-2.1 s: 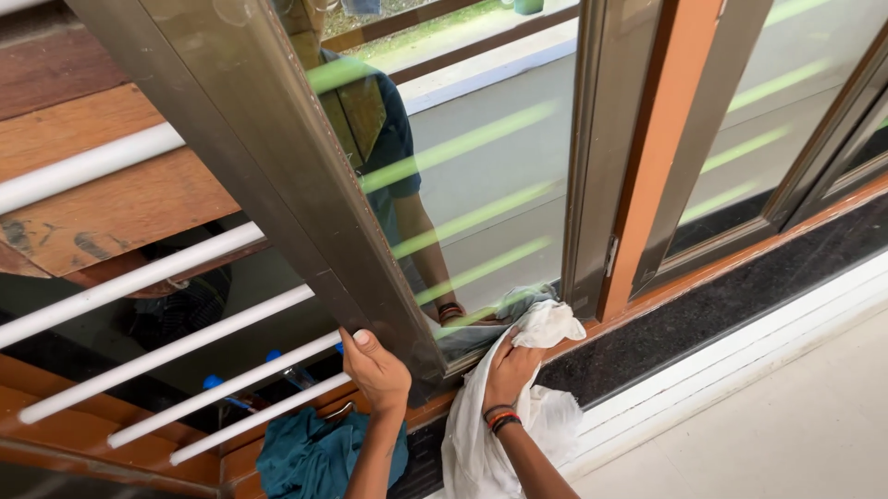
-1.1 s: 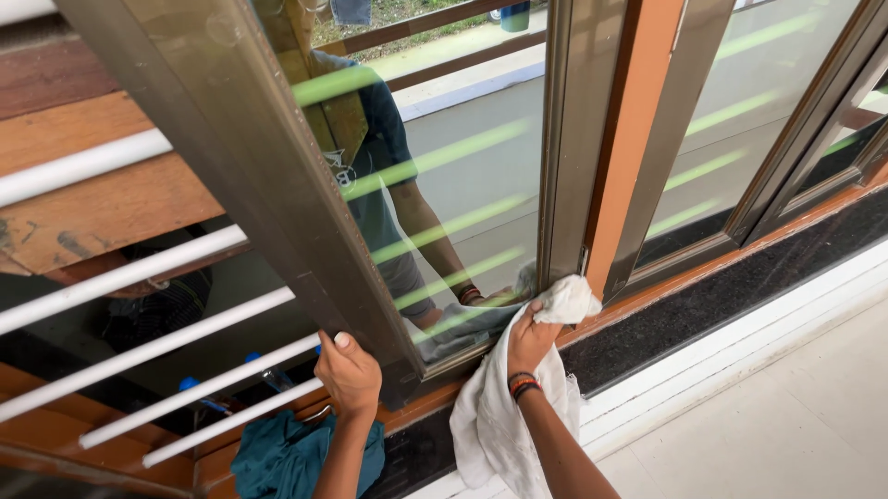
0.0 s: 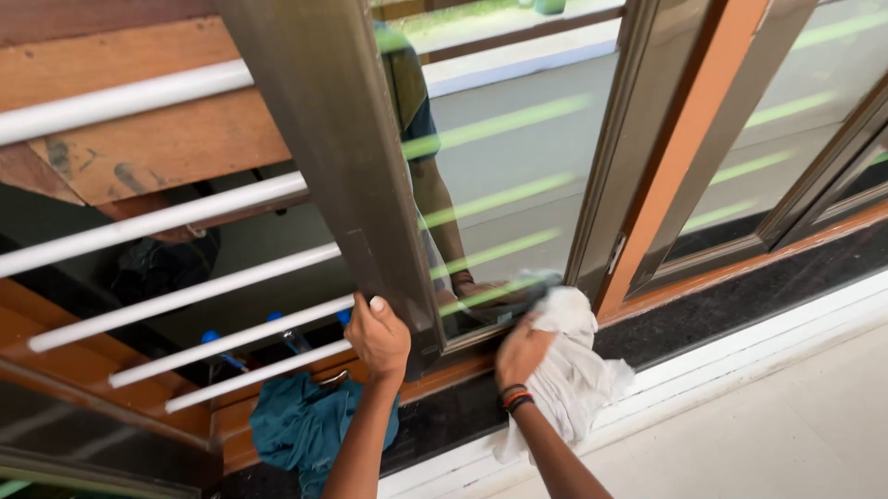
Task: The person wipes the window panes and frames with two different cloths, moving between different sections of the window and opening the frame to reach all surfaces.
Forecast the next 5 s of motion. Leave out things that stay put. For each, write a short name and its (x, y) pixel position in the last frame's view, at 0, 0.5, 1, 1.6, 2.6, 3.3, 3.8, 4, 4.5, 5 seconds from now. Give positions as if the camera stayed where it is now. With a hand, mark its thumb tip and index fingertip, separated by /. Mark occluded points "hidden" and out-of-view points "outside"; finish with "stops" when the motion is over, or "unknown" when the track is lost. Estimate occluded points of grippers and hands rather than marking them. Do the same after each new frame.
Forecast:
white cloth: (566, 367) (499, 395) (559, 380) (469, 412) outside outside outside hidden hidden hidden
brown-framed glass window sash: (472, 152) (474, 165) (462, 151) (481, 131) outside outside hidden hidden hidden hidden
left hand: (377, 301)/(376, 286) (372, 299)/(369, 284) (371, 297)/(368, 280) (383, 283)/(384, 291) outside outside unknown
right hand: (531, 315)/(542, 308) (438, 390)/(440, 359) (559, 301)/(560, 300) (428, 363)/(433, 383) outside unknown

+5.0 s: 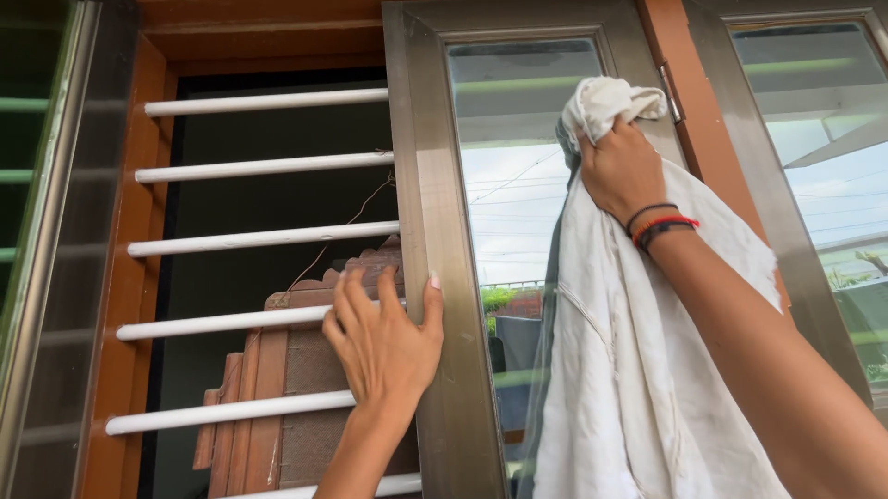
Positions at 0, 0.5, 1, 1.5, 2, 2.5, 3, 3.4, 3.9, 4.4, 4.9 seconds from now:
white cloth: (631, 319) (720, 458) (732, 466) (643, 340) (584, 210) (537, 164) (587, 185) (580, 155) (501, 238) (560, 410) outside
brown-framed glass window sash: (541, 277) (570, 299) (561, 296) (537, 264) (518, 223) (526, 194) (521, 190) (515, 185) (531, 212) (575, 318) (575, 318)
left hand: (433, 284)/(384, 269) (460, 281)/(410, 300) (454, 275)/(405, 292) (448, 258)/(406, 281) (430, 243)/(394, 276) (415, 225)/(384, 246) (398, 228)/(368, 263) (402, 221)/(370, 257) (374, 211)/(370, 242) (405, 310)/(363, 277) outside
right hand: (582, 135)/(591, 129) (679, 436)/(667, 397) (661, 397)/(667, 373) (631, 204)/(637, 176) (541, 40)/(543, 28) (406, 48)/(390, 24) (567, 24)/(571, 5) (463, 19)/outside (416, 77)/(389, 58) (472, 267)/(434, 241) outside

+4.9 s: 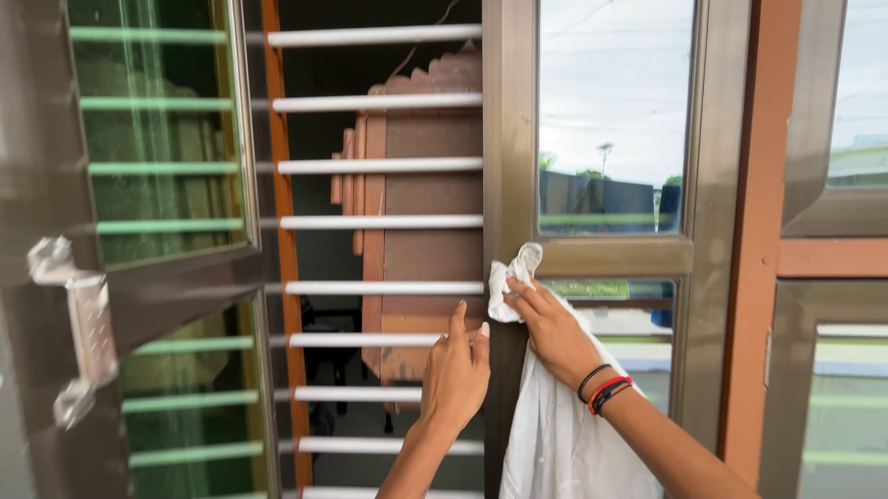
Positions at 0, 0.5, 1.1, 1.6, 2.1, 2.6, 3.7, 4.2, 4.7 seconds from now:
white cloth: (562, 409) outside outside outside outside outside outside outside outside
brown-framed glass window sash: (610, 256) (610, 256) (622, 340) (624, 398) (882, 483) (879, 433) (845, 323) stops
left hand: (483, 335)/(460, 304) outside (531, 443)/(490, 425) (529, 482)/(506, 488) outside outside outside outside outside
right hand: (540, 327)/(509, 299) outside/(589, 485) outside outside outside outside outside outside outside

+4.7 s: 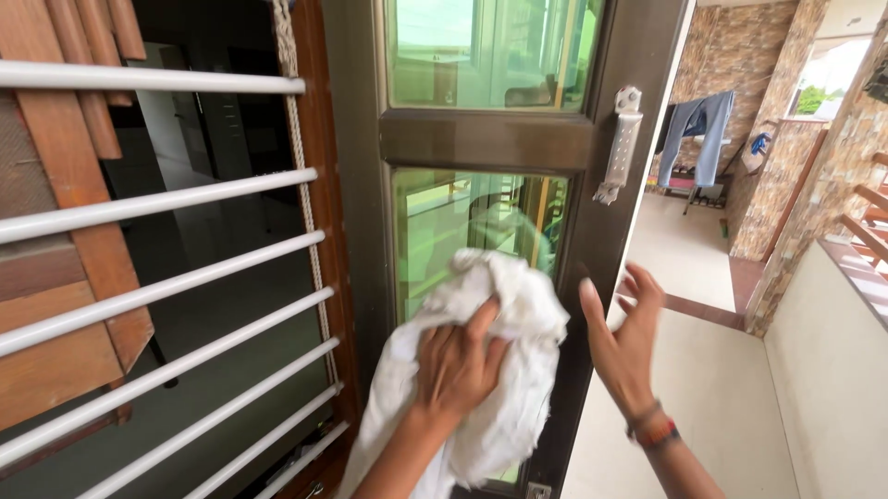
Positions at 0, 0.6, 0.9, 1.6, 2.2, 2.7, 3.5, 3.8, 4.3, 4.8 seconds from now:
white cloth: (472, 367) (524, 293) (436, 305) (544, 275) (409, 315) (539, 280) (535, 336) (516, 321) (405, 317) (522, 299)
brown-framed glass window sash: (486, 180) (512, 166) (508, 176) (508, 166) (518, 183) (491, 181) (505, 191) (502, 193) (507, 194) (507, 187)
left hand: (504, 336)/(490, 300) (560, 240)/(556, 199) (452, 229)/(435, 192) (599, 219)/(584, 174) (427, 225)/(410, 186) (598, 217)/(572, 172) (574, 246)/(564, 190) (557, 250)/(549, 197) (473, 229)/(448, 187) (581, 247)/(566, 202)
right hand: (585, 288)/(630, 262) (610, 232)/(616, 250) (615, 222)/(615, 238) (595, 225)/(610, 228) (612, 213)/(606, 232) (598, 228)/(599, 217) (623, 217)/(598, 244) (622, 217)/(602, 245) (626, 215)/(600, 243) (624, 222)/(594, 237)

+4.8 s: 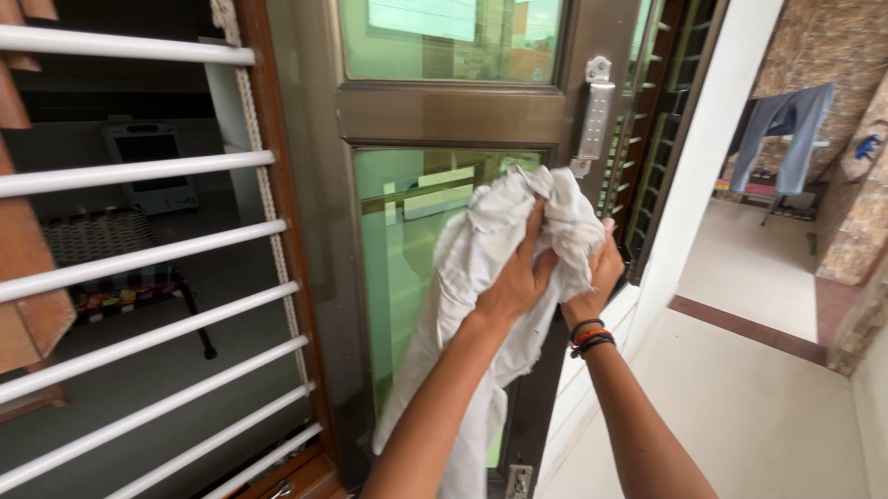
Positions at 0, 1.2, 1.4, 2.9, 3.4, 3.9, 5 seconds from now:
white cloth: (486, 305) (424, 292) (494, 266) (376, 229) (373, 331) (499, 306) (475, 293)
brown-framed glass window sash: (451, 180) (458, 182) (459, 180) (461, 131) (453, 169) (446, 178) (447, 193)
left hand: (556, 251)/(538, 199) (494, 204)/(478, 138) (581, 205)/(571, 123) (381, 86)/(379, 49) (398, 244)/(395, 211) (563, 260)/(577, 224) (533, 243)/(531, 189)
right hand: (604, 225)/(575, 240) (611, 221)/(588, 254) (604, 234)/(585, 224) (604, 209)/(583, 247) (604, 218)/(581, 250) (605, 252)/(598, 233) (605, 212)/(585, 250)

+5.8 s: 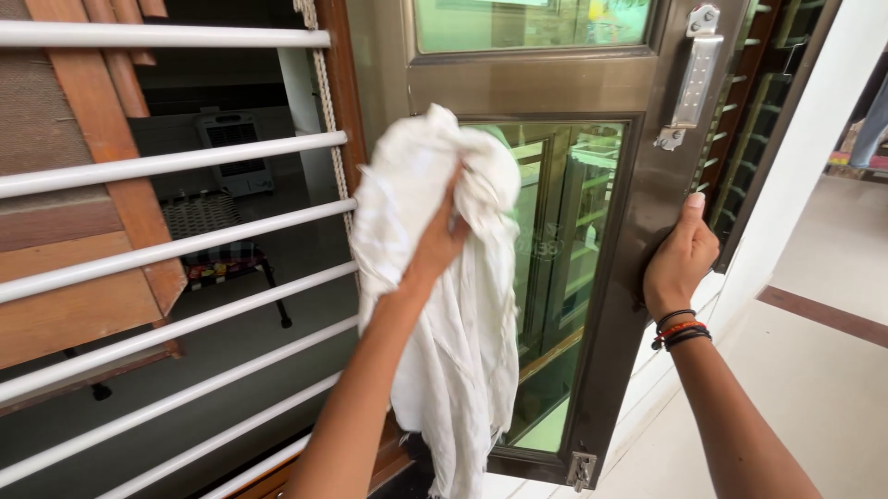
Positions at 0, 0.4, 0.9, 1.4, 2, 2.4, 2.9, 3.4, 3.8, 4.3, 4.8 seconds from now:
white cloth: (444, 284) (424, 361) (431, 417) (536, 326) (520, 418) (535, 446) (618, 439) (591, 412) (587, 442) (591, 428) outside
brown-framed glass window sash: (527, 180) (538, 184) (521, 235) (510, 205) (498, 239) (508, 250) (506, 251) (519, 247) (526, 249) (516, 257) (517, 261)
left hand: (490, 236)/(486, 187) (451, 291)/(428, 254) (469, 349)/(459, 305) (627, 302)/(627, 240) (564, 406)/(585, 370) (572, 441)/(567, 415) (548, 379)/(555, 362) (460, 318)/(450, 280) (464, 329)/(454, 291) (461, 331)/(451, 293) (455, 319)/(445, 280)
right hand: (700, 199)/(683, 252) (710, 205)/(688, 257) (695, 207)/(678, 257) (689, 207)/(668, 253) (547, 467)/(580, 440) outside/(566, 488) (753, 409)/(758, 397) (624, 378)/(637, 357) (588, 396)/(621, 370) (621, 385)/(624, 366) (592, 490)/(590, 472)

